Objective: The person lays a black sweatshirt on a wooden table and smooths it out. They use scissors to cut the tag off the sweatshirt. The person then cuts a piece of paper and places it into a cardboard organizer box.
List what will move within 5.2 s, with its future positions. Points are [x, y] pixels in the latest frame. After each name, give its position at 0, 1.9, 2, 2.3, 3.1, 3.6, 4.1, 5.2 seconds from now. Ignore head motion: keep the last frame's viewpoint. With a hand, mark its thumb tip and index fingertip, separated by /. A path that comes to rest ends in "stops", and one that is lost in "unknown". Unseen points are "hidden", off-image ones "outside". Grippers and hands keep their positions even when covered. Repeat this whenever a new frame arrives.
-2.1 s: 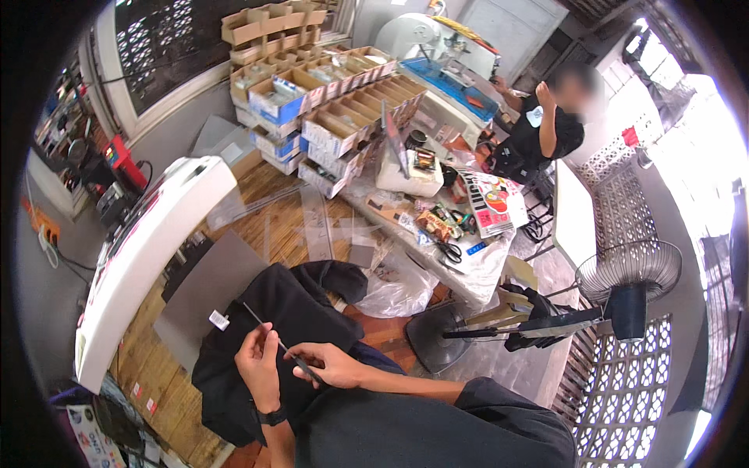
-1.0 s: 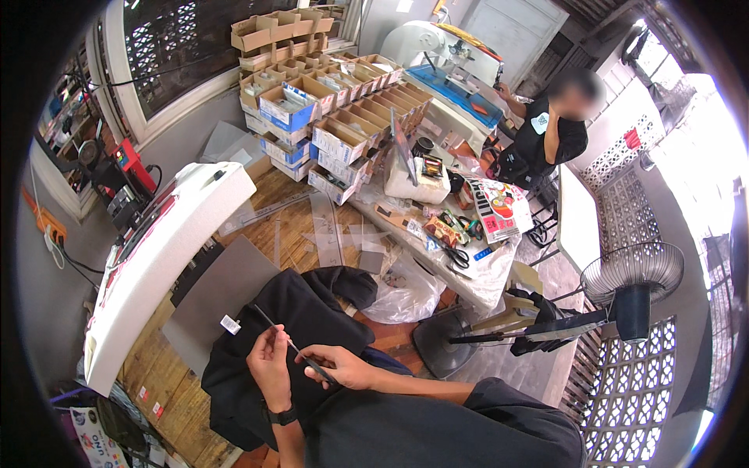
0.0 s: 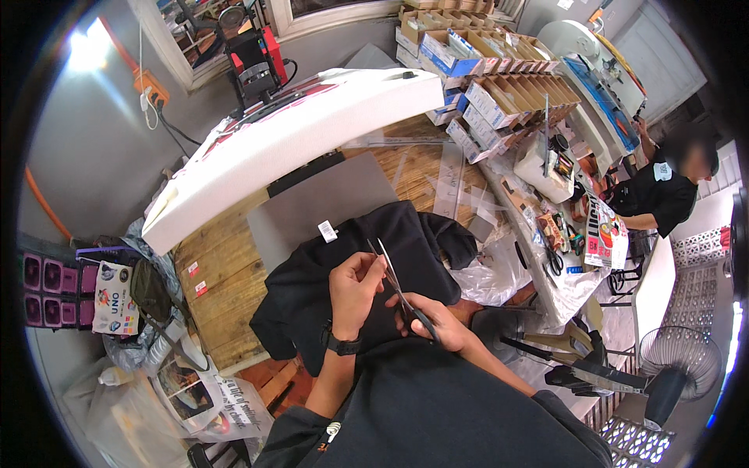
black-handled scissors: [400, 296] [406, 287] [406, 287] [408, 277] [481, 197] [473, 204] [469, 203] [459, 192]
left hand: [381, 259]/[385, 264] [394, 277]/[394, 247] [395, 278]/[394, 247] [393, 273]/[396, 246] [403, 291]/[403, 286] [441, 189]/[426, 180] [443, 188]/[427, 172] [459, 199]/[453, 182]
right hand: [410, 326]/[390, 304] [399, 318]/[410, 280] [400, 317]/[411, 280] [404, 310]/[415, 276] [481, 198]/[481, 204] [472, 202]/[467, 204] [468, 201]/[465, 203] [457, 196]/[468, 198]

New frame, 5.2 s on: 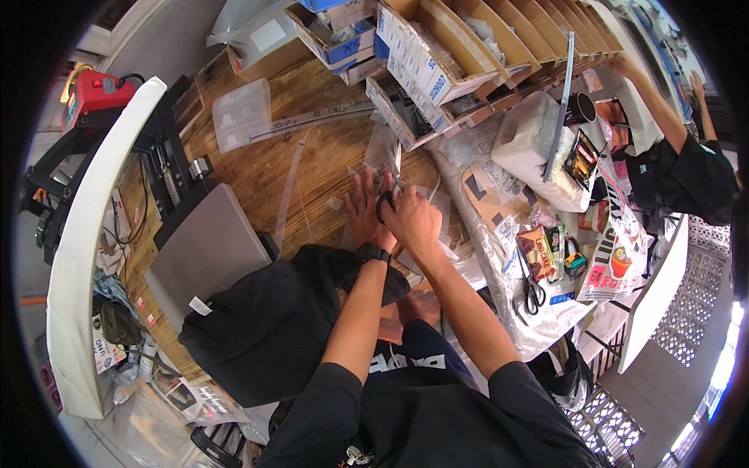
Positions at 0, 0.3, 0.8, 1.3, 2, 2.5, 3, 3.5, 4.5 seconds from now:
black-handled scissors: [392, 193] [403, 199] [424, 268] [404, 289] [417, 340] [440, 314] [454, 335] [443, 326] [425, 337]
long translucent sheet with handwriting: [377, 175] [377, 178] [366, 173] [332, 298] [364, 333] [387, 349] [353, 300] [401, 282] [424, 298]
left hand: [395, 198]/[387, 172] [387, 191]/[358, 170] [371, 174]/[357, 175] [335, 234]/[329, 231] [356, 268]/[330, 276] [396, 292]/[361, 283] [330, 235]/[327, 222] [369, 255]/[376, 240] [401, 286]/[390, 273]
right hand: [386, 203]/[408, 200] [397, 216]/[415, 207] [418, 287]/[428, 267] [396, 359]/[406, 269] [404, 410]/[431, 299] [426, 384]/[441, 282] [443, 380]/[435, 328] [438, 366]/[415, 343] [416, 378]/[408, 344]

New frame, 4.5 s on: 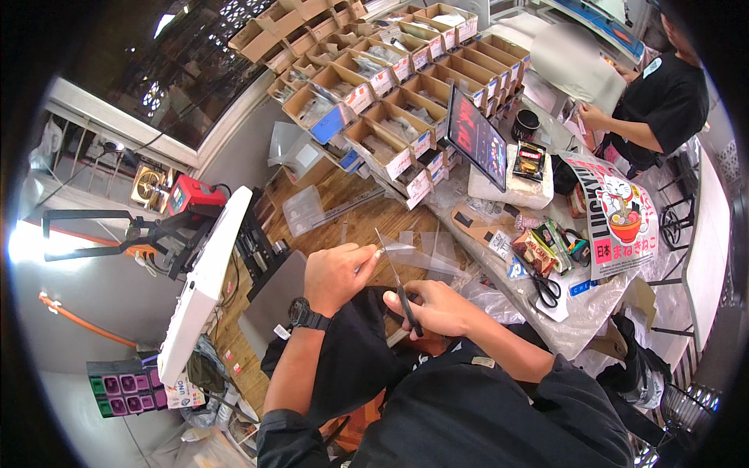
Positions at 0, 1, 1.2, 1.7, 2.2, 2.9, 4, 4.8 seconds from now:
black-handled scissors: [399, 287] [420, 286] [412, 286] [416, 284] [438, 269] [425, 271] [425, 258] [446, 243]
long translucent sheet with handwriting: [380, 253] [363, 249] [357, 250] [367, 257] [339, 290] [356, 305] [371, 285] [373, 284]
left hand: [377, 256]/[373, 254] [347, 236]/[346, 237] [338, 237]/[339, 236] [352, 236]/[349, 234] [327, 264]/[334, 265] [344, 282]/[351, 283] [369, 260]/[377, 270] [381, 259]/[395, 270]
right hand: [384, 297]/[402, 307] [417, 317]/[427, 290] [414, 319]/[420, 288] [418, 312]/[426, 264] [452, 310]/[438, 268] [448, 306]/[426, 283] [460, 295]/[417, 272] [484, 289]/[439, 253]

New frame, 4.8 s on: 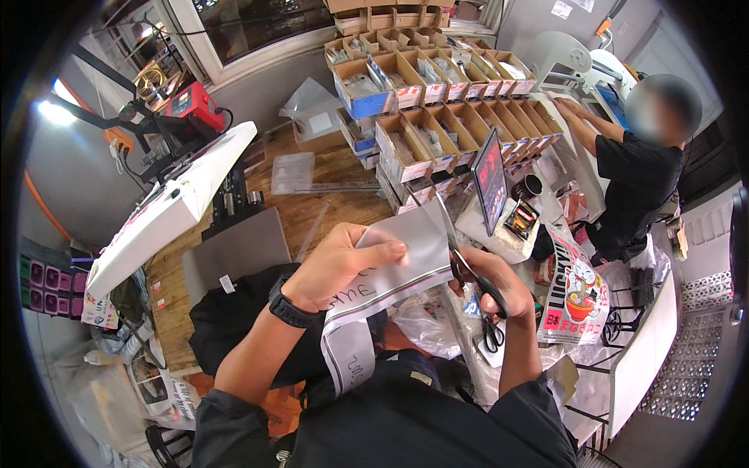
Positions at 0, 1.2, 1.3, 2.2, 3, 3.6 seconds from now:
black-handled scissors: [459, 257] [454, 252] [455, 253] [453, 257] [445, 270] [448, 263]
long translucent sheet with handwriting: [380, 269] [376, 265] [375, 265] [375, 273] [363, 269] [366, 274]
left hand: [401, 249]/[404, 264] [396, 244]/[398, 259] [395, 244]/[397, 259] [394, 253]/[395, 261] [382, 246]/[385, 258] [386, 251]/[389, 260]
right hand: [488, 307]/[440, 264] [479, 303]/[437, 260] [478, 305]/[438, 265] [471, 303]/[437, 257] [463, 317]/[430, 278] [460, 306]/[428, 259]

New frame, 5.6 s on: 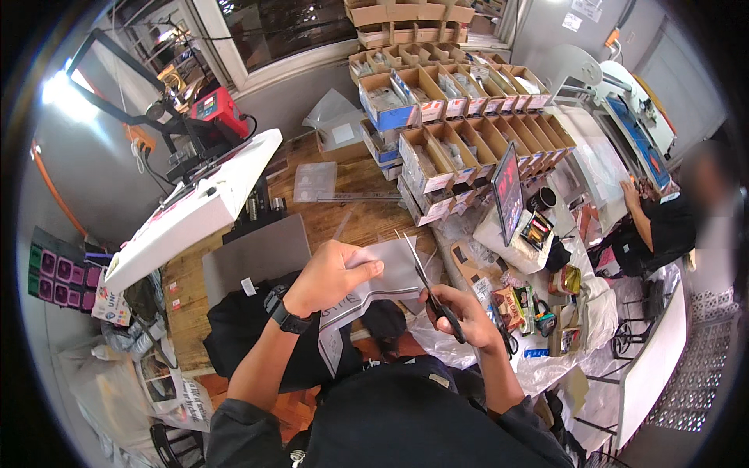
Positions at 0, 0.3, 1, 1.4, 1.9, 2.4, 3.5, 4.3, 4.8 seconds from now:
black-handled scissors: [428, 291] [424, 292] [428, 300] [438, 289] [416, 313] [404, 308] [429, 273] [407, 294] [399, 260]
long translucent sheet with handwriting: [369, 284] [363, 286] [363, 287] [367, 269] [362, 287] [367, 294] [396, 270] [415, 257] [415, 257]
left hand: [378, 268]/[375, 272] [374, 271]/[371, 275] [375, 271]/[371, 276] [378, 256]/[375, 261] [365, 266]/[368, 269] [372, 272]/[375, 275] [371, 241]/[376, 242] [336, 368]/[342, 366] [276, 386]/[280, 383]
right hand: [435, 324]/[423, 300] [428, 319]/[419, 302] [426, 321]/[420, 309] [430, 295]/[432, 297] [408, 327]/[407, 321] [395, 318]/[395, 312] [425, 270]/[425, 269] [410, 303]/[412, 292] [402, 281]/[402, 270]

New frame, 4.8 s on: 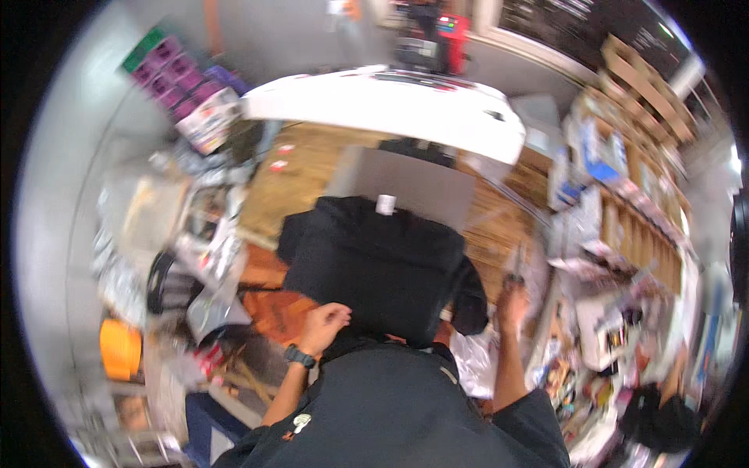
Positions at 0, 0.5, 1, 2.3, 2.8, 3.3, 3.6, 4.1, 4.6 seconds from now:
black sweatshirt: [374, 267] [376, 268] [382, 268] [378, 271] [395, 270] stops
left hand: [343, 310]/[347, 310] [371, 217]/[378, 211] [378, 237]/[384, 215] [370, 248]/[381, 213] [367, 244]/[383, 212] [352, 233]/[365, 202] [340, 235]/[353, 206] [343, 243]/[356, 214] [341, 239]/[354, 207]
right hand: [502, 293]/[508, 285] [362, 254]/[357, 246] [402, 244]/[410, 218] [392, 256]/[397, 229] [377, 304]/[365, 285] [614, 330]/[624, 320] [629, 163]/[623, 161] [592, 156]/[592, 151] [606, 141]/[608, 139]

